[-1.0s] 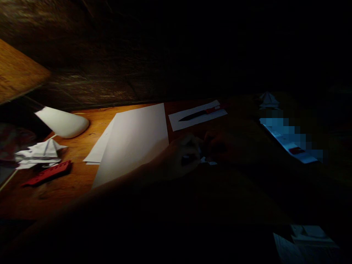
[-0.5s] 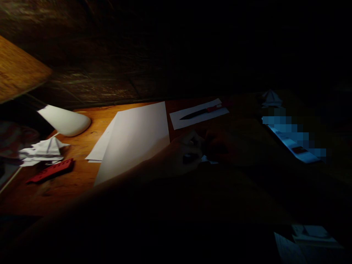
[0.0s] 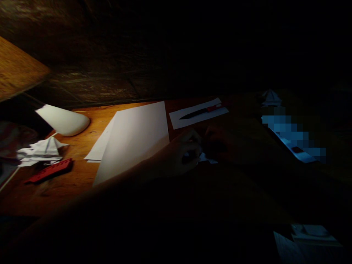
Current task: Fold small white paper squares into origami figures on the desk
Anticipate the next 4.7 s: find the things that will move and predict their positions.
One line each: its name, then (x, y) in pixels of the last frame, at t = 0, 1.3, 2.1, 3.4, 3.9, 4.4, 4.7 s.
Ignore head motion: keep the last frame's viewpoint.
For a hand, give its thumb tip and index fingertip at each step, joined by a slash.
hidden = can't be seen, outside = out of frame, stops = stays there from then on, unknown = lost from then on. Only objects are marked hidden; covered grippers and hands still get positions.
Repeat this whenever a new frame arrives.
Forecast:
left hand: (198, 159)/(198, 159) (192, 159)/(197, 161) (188, 159)/(193, 153) (193, 174)/(201, 164) (192, 155)/(198, 165) (193, 156)/(202, 163) (195, 159)/(203, 163)
right hand: (206, 155)/(207, 153) (201, 153)/(201, 153) (201, 152)/(203, 152) (204, 151)/(205, 148) (207, 139)/(208, 140) (207, 149)/(206, 141) (206, 153)/(202, 138)

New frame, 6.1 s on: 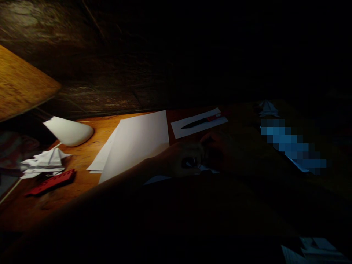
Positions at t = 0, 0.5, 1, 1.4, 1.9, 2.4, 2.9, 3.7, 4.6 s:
left hand: (200, 172)/(200, 169) (201, 171)/(202, 174) (199, 173)/(201, 175) (195, 172)/(205, 176) (196, 170)/(202, 176) (192, 169)/(204, 177) (183, 167)/(198, 177) (184, 166)/(199, 176) (188, 169)/(196, 178)
right hand: (204, 161)/(201, 154) (206, 166)/(202, 151) (205, 167)/(198, 146) (205, 168)/(197, 142) (204, 168)/(196, 142) (206, 165)/(196, 139) (209, 165)/(197, 139) (208, 163)/(198, 141) (208, 163)/(199, 145)

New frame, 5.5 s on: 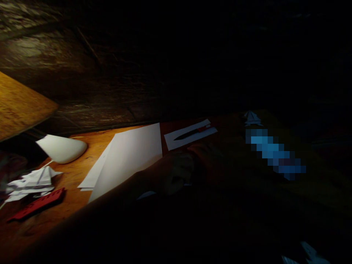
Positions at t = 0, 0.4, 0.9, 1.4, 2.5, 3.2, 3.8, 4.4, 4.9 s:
small folded white paper: (191, 181) (192, 179) (196, 180) (194, 181) (198, 180) (198, 173) (201, 171) stops
left hand: (183, 180)/(188, 186) (183, 178)/(191, 186) (181, 179)/(201, 187) (184, 179)/(201, 185) (182, 183)/(189, 189) (185, 182)/(191, 187) (191, 191)/(201, 183) (195, 193)/(203, 180) (195, 192)/(203, 179)
right hand: (193, 176)/(188, 150) (196, 173)/(190, 151) (199, 174)/(190, 153) (199, 176)/(190, 154) (200, 174)/(190, 154) (206, 166)/(193, 154) (210, 170)/(199, 163) (205, 166)/(203, 168) (199, 164)/(201, 166)

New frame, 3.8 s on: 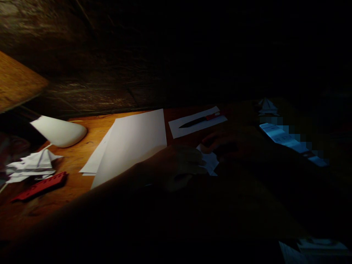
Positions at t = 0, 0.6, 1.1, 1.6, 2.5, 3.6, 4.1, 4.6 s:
small folded white paper: (208, 161) (208, 163) (208, 163) (208, 164) (202, 163) stops
left hand: (198, 181)/(209, 173) (202, 183)/(211, 171) (202, 182)/(211, 169) (193, 175)/(213, 175) (195, 162)/(201, 161) (198, 164)/(204, 161) (199, 162)/(205, 156) (202, 162)/(206, 159)
right hand: (218, 161)/(206, 153) (213, 156)/(210, 158) (207, 154)/(207, 156) (206, 155)/(207, 155) (210, 160)/(205, 160) (207, 156)/(209, 154) (207, 157)/(209, 158) (208, 159)/(203, 161)

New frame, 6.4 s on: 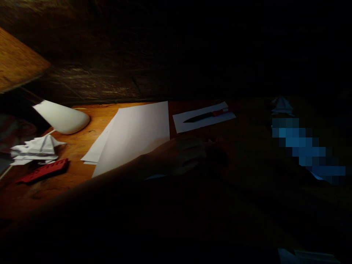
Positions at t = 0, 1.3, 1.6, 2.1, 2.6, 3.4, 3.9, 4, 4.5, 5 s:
right hand: (206, 163)/(203, 154) (208, 162)/(204, 153) (205, 162)/(202, 151) (204, 160)/(201, 151) (205, 159)/(203, 148) (204, 159)/(203, 148) (220, 163)/(213, 163) (217, 159)/(211, 161) (212, 152)/(214, 152) (214, 154)/(213, 151)

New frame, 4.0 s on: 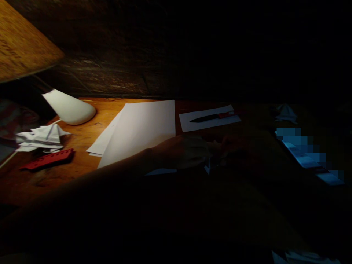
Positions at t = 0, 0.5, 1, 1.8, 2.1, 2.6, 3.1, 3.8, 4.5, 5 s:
small folded white paper: (209, 163) (211, 162) (211, 159) (210, 161) (210, 161) (211, 156) (214, 151) (215, 157) (200, 155) (200, 155)
left hand: (203, 160)/(211, 159) (204, 160)/(213, 158) (204, 159)/(212, 157) (204, 160)/(216, 158) (205, 159)/(213, 157) (205, 158)/(208, 158) (207, 160)/(210, 159) (207, 160)/(212, 162) (194, 149)/(205, 153) (193, 145)/(206, 152)
right hand: (221, 159)/(215, 162) (216, 153)/(219, 153) (219, 154)/(217, 151) (214, 156)/(213, 144) (214, 154)/(214, 146) (219, 156)/(216, 149) (218, 153)/(218, 143) (221, 151)/(218, 141) (214, 154)/(210, 146) (215, 154)/(209, 141)

